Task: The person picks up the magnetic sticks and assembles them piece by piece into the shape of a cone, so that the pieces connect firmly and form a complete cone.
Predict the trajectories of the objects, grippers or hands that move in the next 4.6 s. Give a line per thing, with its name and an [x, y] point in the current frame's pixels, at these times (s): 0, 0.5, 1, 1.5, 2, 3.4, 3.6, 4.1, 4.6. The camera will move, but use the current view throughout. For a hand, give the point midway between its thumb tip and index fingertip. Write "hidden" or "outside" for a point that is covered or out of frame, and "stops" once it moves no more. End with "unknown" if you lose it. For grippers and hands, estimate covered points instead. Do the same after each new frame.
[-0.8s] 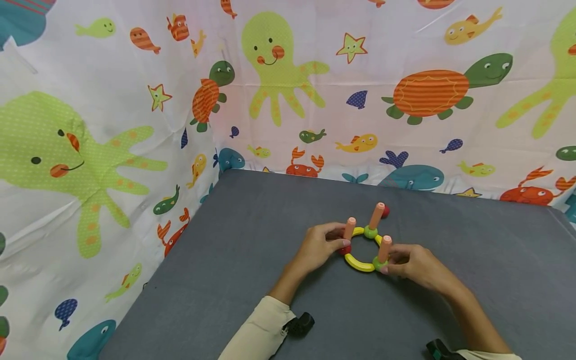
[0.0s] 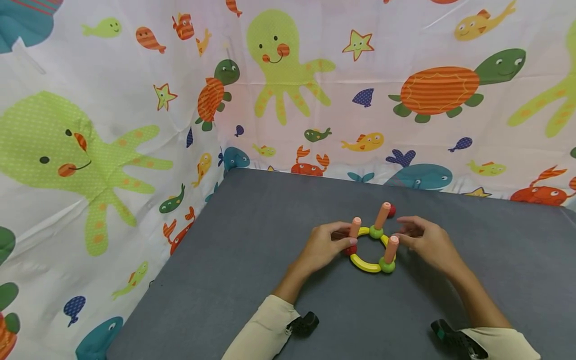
red magnetic ball: [391, 210] [391, 210] [391, 210] [391, 213] [390, 221] [402, 208] [401, 205] [391, 202] [388, 202]
right hand: [395, 227] [393, 212] [389, 208] [387, 213] [386, 219] [402, 206] [402, 203] [393, 201] [390, 201]

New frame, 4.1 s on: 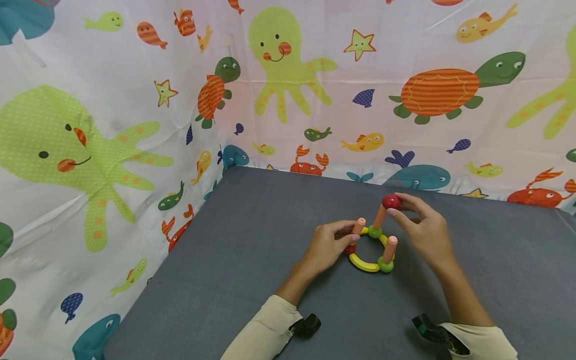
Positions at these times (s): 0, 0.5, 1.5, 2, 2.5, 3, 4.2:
red magnetic ball: [391, 202] [387, 202] [377, 211] [371, 215] [371, 216] [371, 216] [376, 220]
orange magnetic stick: [380, 217] [379, 218] [375, 223] [371, 226] [372, 228] [372, 228] hidden
right hand: [392, 201] [389, 202] [378, 209] [373, 215] [381, 218] [386, 248] [377, 238]

